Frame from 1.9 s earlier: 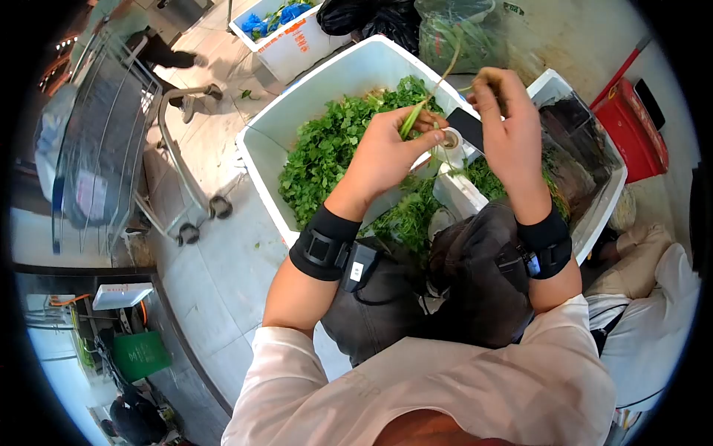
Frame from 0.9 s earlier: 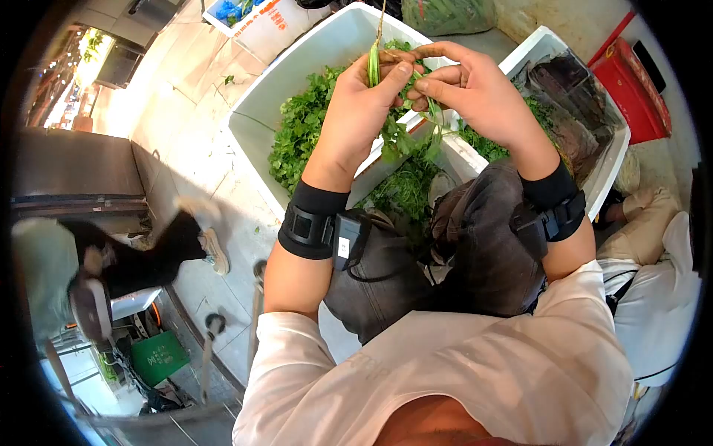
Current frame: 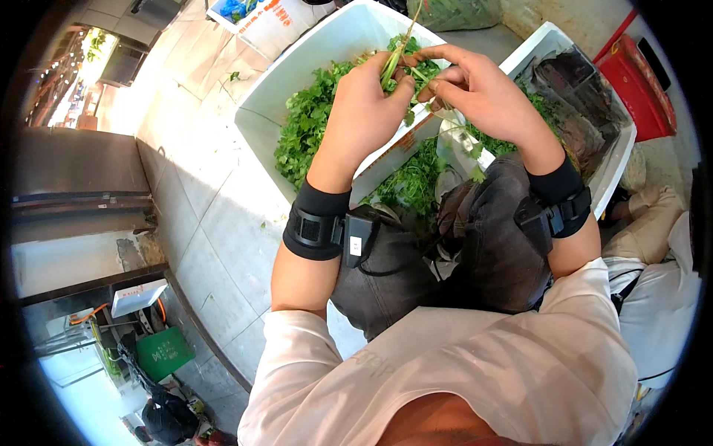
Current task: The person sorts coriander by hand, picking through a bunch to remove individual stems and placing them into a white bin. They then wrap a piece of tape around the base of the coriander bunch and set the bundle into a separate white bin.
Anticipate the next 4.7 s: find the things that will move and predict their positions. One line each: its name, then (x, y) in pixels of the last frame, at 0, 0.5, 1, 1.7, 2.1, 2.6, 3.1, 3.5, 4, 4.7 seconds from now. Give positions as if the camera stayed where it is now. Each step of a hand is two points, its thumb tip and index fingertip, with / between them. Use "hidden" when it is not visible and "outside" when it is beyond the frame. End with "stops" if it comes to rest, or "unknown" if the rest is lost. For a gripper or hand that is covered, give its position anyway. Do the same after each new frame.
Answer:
coriander plant with root: (391, 67) (375, 67) (400, 87) (420, 78) (421, 79) (419, 79) (417, 73) (416, 75) (411, 77) (410, 67)
thin coriander stem scraps: hidden (458, 54) (462, 53) (457, 61) (460, 64) (447, 71) (456, 65) (453, 73) (445, 81) (472, 57)
left hand: (407, 75)/(405, 64) (390, 72)/(379, 61) (388, 53)/(415, 49) (405, 53)/(409, 42) (410, 59)/(411, 51) (409, 63)/(412, 62) (407, 61)/(406, 55) (417, 67)/(421, 51) (404, 71)/(405, 51) (391, 60)/(395, 45)
right hand: (431, 81)/(413, 54) (463, 53)/(450, 45) (431, 56)/(428, 53) (427, 80)/(426, 62) (434, 73)/(432, 68) (439, 77)/(435, 61) (439, 76)/(438, 63) (436, 80)/(432, 79) (436, 84)/(431, 85) (443, 60)/(439, 56)

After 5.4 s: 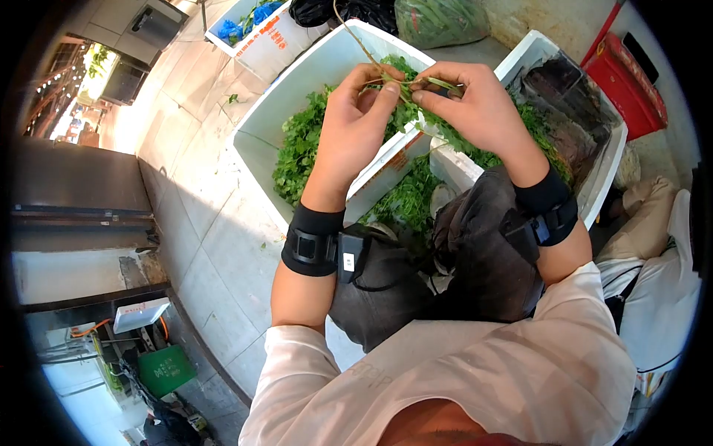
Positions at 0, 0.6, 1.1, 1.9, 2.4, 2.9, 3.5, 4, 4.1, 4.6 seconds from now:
coriander plant with root: (399, 89) (407, 98) (398, 90) (408, 86) (405, 86) (403, 99) (412, 108) (396, 105) (377, 94) (346, 88)
thin coriander stem scraps: (443, 85) (439, 83) (439, 88) (445, 82) (447, 82) (439, 87) (438, 83) (453, 71) (444, 81) (443, 83)
left hand: (396, 84)/(401, 73) (395, 83)/(401, 70) (388, 79)/(397, 64) (397, 82)/(406, 69) (400, 85)/(404, 67) (399, 91)/(405, 75) (401, 86)/(400, 85) (382, 86)/(389, 86) (346, 71)/(357, 69) (304, 72)/(313, 64)
right hand: (419, 95)/(419, 81) (422, 89)/(413, 85) (418, 96)/(410, 90) (416, 93)/(416, 87) (421, 89)/(422, 84) (420, 91)/(418, 80) (422, 84)/(419, 69) (438, 65)/(438, 53) (429, 83)/(429, 74) (421, 82)/(422, 75)

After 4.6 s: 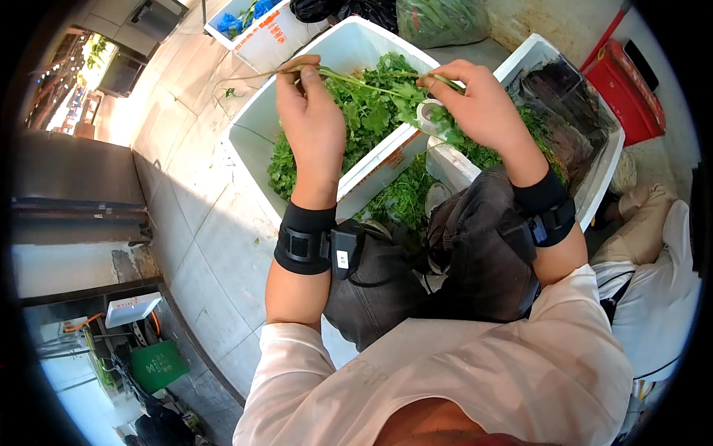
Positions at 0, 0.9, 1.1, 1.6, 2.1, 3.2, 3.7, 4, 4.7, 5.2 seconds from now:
coriander plant with root: (351, 83) (401, 91) (407, 90) (402, 102) (418, 106) (376, 89) (385, 87) (395, 83) (402, 85) (415, 114)
thin coriander stem scraps: (448, 83) (469, 79) (468, 83) (464, 94) (485, 77) (456, 88) (449, 98) (445, 104) (451, 111) (447, 123)
left hand: (309, 64)/(318, 58) (384, 62)/(390, 42) (396, 66)/(404, 45) (399, 71)/(403, 57) (421, 107)/(422, 100) (371, 67)/(384, 60) (361, 61)/(377, 51) (376, 61)/(394, 52) (383, 66)/(389, 63) (405, 84)/(403, 84)
right hand: (426, 80)/(427, 74) (422, 78)/(411, 66) (418, 91)/(411, 74) (427, 81)/(422, 72) (450, 53)/(444, 47) (439, 73)/(429, 61) (423, 92)/(417, 74) (413, 105)/(411, 83) (420, 99)/(417, 77) (423, 94)/(416, 80)

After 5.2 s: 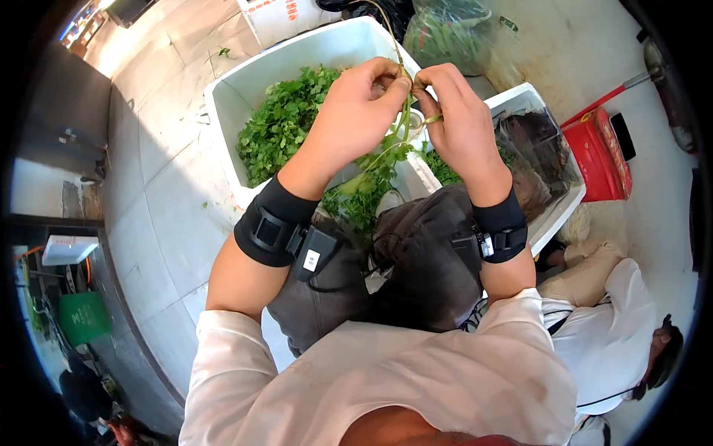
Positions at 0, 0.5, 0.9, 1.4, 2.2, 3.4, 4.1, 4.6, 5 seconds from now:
coriander plant with root: (404, 106) (360, 93) (353, 108) (409, 98) (527, 109) (504, 156) (500, 151) stops
coriander plant with root: hidden hidden hidden hidden hidden (523, 167) (555, 147) (507, 162) (504, 161)
thin coriander stem scraps: (430, 120) (423, 110) (414, 82) hidden hidden hidden hidden hidden hidden
left hand: (405, 78)/(402, 79) (355, 59)/(358, 60) (353, 58)/(363, 64) (415, 66)/(416, 67) (539, 70)/(539, 70) (509, 161)/(510, 164) (507, 155)/(507, 157) stops
right hand: (417, 92)/(417, 77) (405, 119)/(402, 89) (412, 83)/(401, 80) (423, 79)/(431, 71) (531, 152)/(531, 144) (532, 171)/(534, 170) (568, 156)/(573, 153) (514, 152)/(512, 147) (526, 150)/(524, 142)

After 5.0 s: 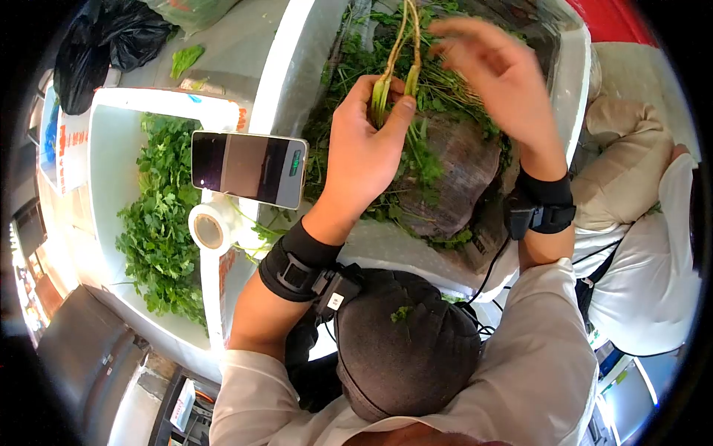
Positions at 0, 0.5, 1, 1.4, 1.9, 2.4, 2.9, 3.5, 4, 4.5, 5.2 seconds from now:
coriander plant with root: (381, 96) (380, 96) (380, 96) (381, 94) (378, 97) (373, 94) (365, 84) (370, 92) (372, 94) (397, 107) (367, 95)
coriander plant with root: (414, 111) (413, 124) (414, 126) (417, 129) (419, 147) (410, 116) (407, 98) (406, 100) (413, 105) (426, 128) (413, 127)
left hand: (410, 98)/(402, 93) (412, 99)/(400, 88) (411, 97)/(400, 85) (412, 94)/(403, 86) (409, 99)/(401, 92) (404, 95)/(399, 86) (392, 78)/(393, 75) (403, 85)/(398, 79) (404, 91)/(405, 83) (430, 112)/(424, 112) (408, 90)/(396, 93)

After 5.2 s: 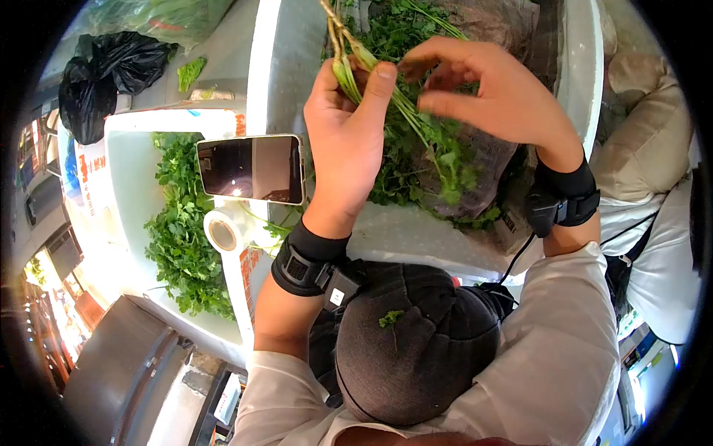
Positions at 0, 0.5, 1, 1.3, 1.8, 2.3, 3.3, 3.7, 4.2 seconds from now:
coriander plant with root: (346, 78) (344, 78) (346, 77) (350, 76) (371, 81) (384, 90) (330, 73) (356, 79) (352, 78)
coriander plant with root: (403, 103) (401, 89) (393, 90) (392, 89) (403, 87) (411, 81) (380, 82) (384, 77) (387, 81)
left hand: (388, 64)/(378, 69) (374, 61)/(375, 64) (377, 62)/(375, 67) (379, 63)/(379, 63) (401, 76)/(400, 76) (407, 89)/(404, 90) (358, 58)/(359, 56) (385, 62)/(387, 67) (385, 63)/(387, 69)
right hand: (427, 92)/(408, 62) (422, 89)/(409, 74) (429, 62)/(414, 55) (420, 84)/(408, 68) (421, 96)/(419, 77) (458, 29)/(456, 14) (421, 95)/(413, 80) (420, 86)/(413, 76) (421, 81)/(419, 67)

